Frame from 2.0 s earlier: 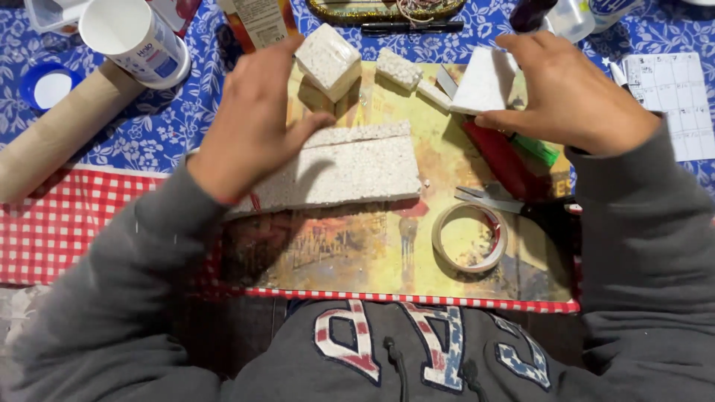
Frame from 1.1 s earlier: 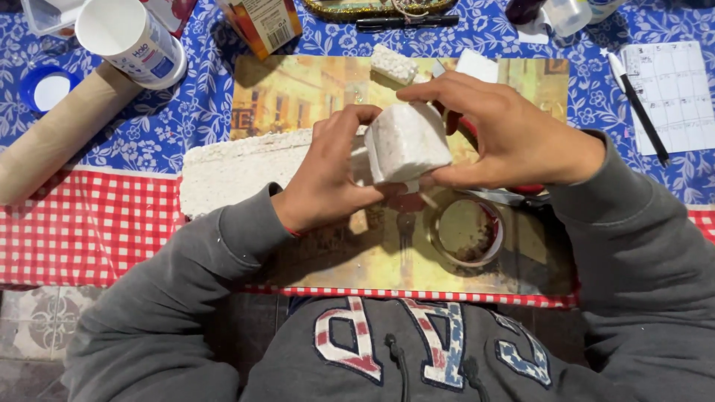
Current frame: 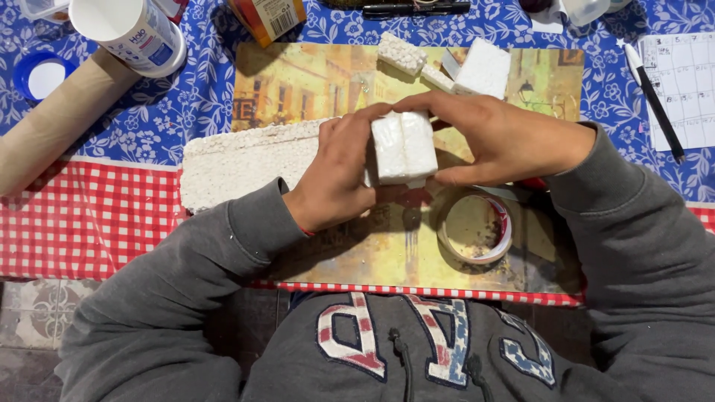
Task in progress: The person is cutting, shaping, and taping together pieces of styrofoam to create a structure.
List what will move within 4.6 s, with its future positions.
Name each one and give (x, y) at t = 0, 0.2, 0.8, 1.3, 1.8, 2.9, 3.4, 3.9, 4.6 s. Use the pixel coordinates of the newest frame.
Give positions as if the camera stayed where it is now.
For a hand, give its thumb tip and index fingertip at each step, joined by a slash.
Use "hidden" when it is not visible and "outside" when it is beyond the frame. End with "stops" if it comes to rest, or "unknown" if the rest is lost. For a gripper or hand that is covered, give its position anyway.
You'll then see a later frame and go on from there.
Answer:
taped styrofoam cube: (403, 147) (417, 138) (414, 148) (411, 144) (403, 147) stops
left hand: (395, 188)/(386, 108) (404, 193)/(385, 100) (389, 191)/(388, 119) (392, 187)/(386, 112) (387, 185)/(383, 108) (381, 189)/(385, 109) (394, 190)/(384, 110) (381, 187)/(384, 109) (396, 174)/(372, 88)
right hand: (438, 180)/(394, 108) (454, 171)/(405, 90) (436, 184)/(401, 102) (439, 179)/(400, 95) (434, 176)/(392, 104) (455, 156)/(401, 95) (456, 157)/(399, 99) (486, 69)/(461, 45) (430, 178)/(393, 144)

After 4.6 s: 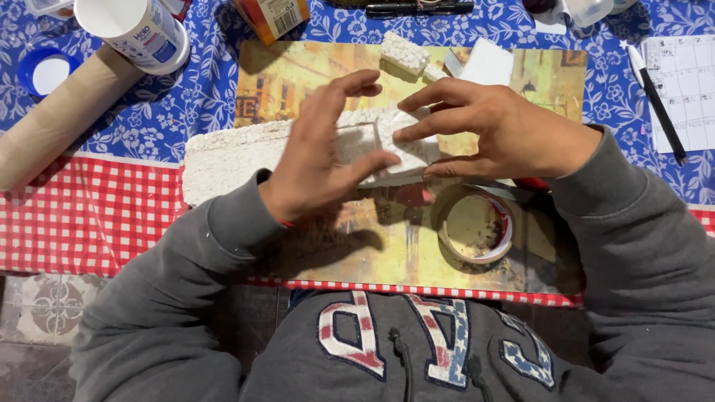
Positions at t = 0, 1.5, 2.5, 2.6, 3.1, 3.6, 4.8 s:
taped styrofoam cube: (407, 141) (404, 138) (423, 139) (425, 141) (402, 147) (407, 146) (405, 152)
left hand: (398, 171)/(375, 84) (404, 190)/(395, 144) (388, 191)/(381, 91) (392, 199)/(377, 87) (381, 187)/(378, 94) stops
right hand: (432, 175)/(396, 140) (430, 172)/(406, 136) (448, 166)/(417, 106) (452, 168)/(413, 102) (433, 191)/(400, 113) (430, 179)/(401, 124) (436, 183)/(398, 129)

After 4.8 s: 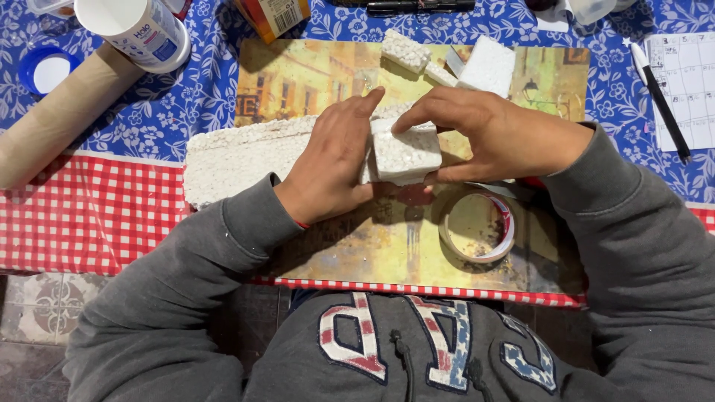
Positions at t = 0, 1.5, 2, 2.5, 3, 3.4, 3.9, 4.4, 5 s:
taped styrofoam cube: (406, 150) (421, 147) (440, 149) (443, 147) (447, 144) stops
long styrofoam slab: (286, 156) (327, 191) (334, 197) stops
red utility knife: (530, 177) (530, 177) (501, 131) (581, 173) (511, 232) (496, 266) (424, 216) (405, 186) (399, 185)
roll of clear tape: (477, 226) (477, 226) (477, 226) (477, 226) (480, 216) (506, 182) stops
left hand: (378, 182)/(379, 87) (307, 248)/(290, 130) (391, 195)/(447, 145) (395, 180)/(437, 147) (397, 175)/(445, 141) (401, 180)/(451, 138) (408, 175)/(445, 142) (409, 176)/(451, 138) (409, 176)/(453, 137)
right hand: (436, 180)/(398, 126) (563, 207)/(565, 173) (499, 152)/(516, 123) (620, 221)/(599, 204) (515, 261)/(485, 240) (526, 284)/(524, 249) (455, 273)/(439, 210) (449, 250)/(428, 181) (444, 248)/(422, 182)

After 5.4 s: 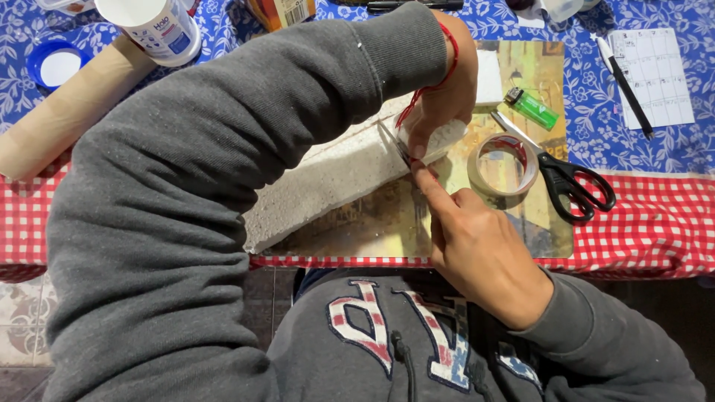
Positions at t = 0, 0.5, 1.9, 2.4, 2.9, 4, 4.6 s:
taped styrofoam cube: (442, 134) (442, 133) (440, 137) (437, 132) (437, 127) (336, 94) (318, 54)
long styrofoam slab: (341, 175) (341, 175) (341, 175) (341, 175) (341, 175) (341, 175) (298, 171)
red utility knife: (411, 163) (412, 162) (428, 185) (432, 190) (433, 193) (552, 154) (527, 141)
left hand: (404, 159)/(445, 124) (406, 156)/(441, 127) (400, 152)/(439, 126) (398, 155)/(440, 125) (393, 151)/(435, 121) (329, 133)/(350, 63) (365, 212)/(338, 114)
right hand: (437, 228)/(420, 168) (441, 230)/(420, 167) (448, 237)/(424, 175) (455, 248)/(430, 180) (457, 253)/(431, 187) (556, 186)/(580, 142) (385, 157)/(415, 126)

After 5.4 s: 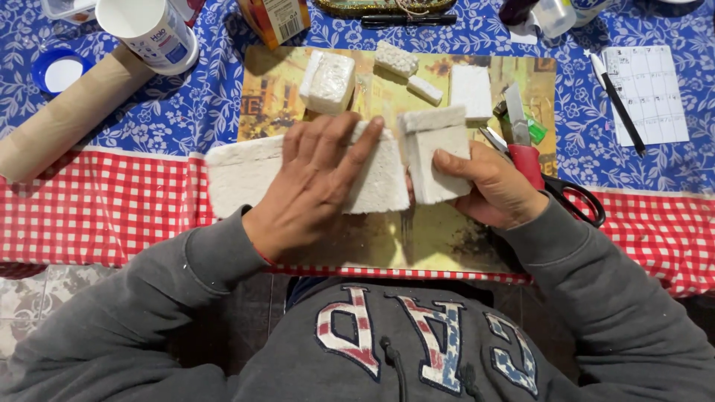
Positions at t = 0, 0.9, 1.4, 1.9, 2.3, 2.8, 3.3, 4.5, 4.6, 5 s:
long styrofoam slab: (304, 175) (232, 159) stops
square styrofoam piece: (438, 160) (396, 192) (412, 175) (403, 165) (400, 155) (396, 156) (384, 143) (407, 168) (401, 174) (400, 164)
rough narrow styrofoam strip: (432, 118) (426, 163) (442, 65) (427, 77) stops
left hand: (344, 179)/(372, 119) (410, 223)/(395, 187) (418, 211)/(417, 146) (420, 181)/(390, 117) (410, 160)/(404, 118) (406, 162)/(405, 131) (402, 161)/(380, 106) (415, 220)/(403, 130) (413, 215)/(406, 139) (413, 192)/(416, 139)
right hand: (444, 151)/(416, 136) (434, 180)/(426, 157) (438, 82)/(449, 70) (425, 170)/(407, 122) (466, 122)/(461, 101) (421, 202)/(426, 104) (462, 141)/(452, 99) (416, 202)/(420, 166) (415, 207)/(418, 172) (542, 181)/(569, 169)

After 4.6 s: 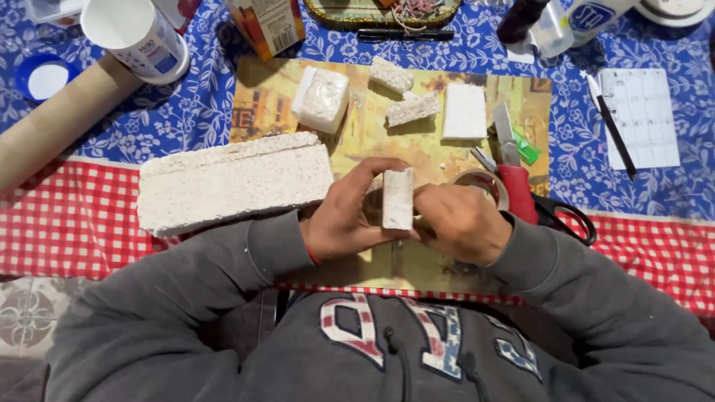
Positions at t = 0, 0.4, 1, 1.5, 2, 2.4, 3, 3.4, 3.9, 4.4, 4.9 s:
red utility knife: (513, 173) (513, 173) (513, 171) (522, 181) (479, 208) (455, 218) (453, 218) (449, 216) (452, 217) (447, 215) (444, 217)
square styrofoam piece: (398, 200) (397, 191) (401, 182) stops
left hand: (409, 238)/(402, 169) (409, 217)/(410, 168) (412, 206)/(411, 169) (405, 204)/(406, 167) (406, 203)/(414, 172) (412, 201)/(414, 169) stops
right hand: (411, 230)/(413, 199) (527, 205)/(552, 193) (514, 216)/(543, 194) (517, 225)/(548, 183) (500, 262)/(506, 213) (468, 273)/(469, 225) (468, 278)/(467, 225) (463, 281)/(462, 222) (467, 277)/(464, 221) (464, 275)/(461, 215) (462, 273)/(458, 215)

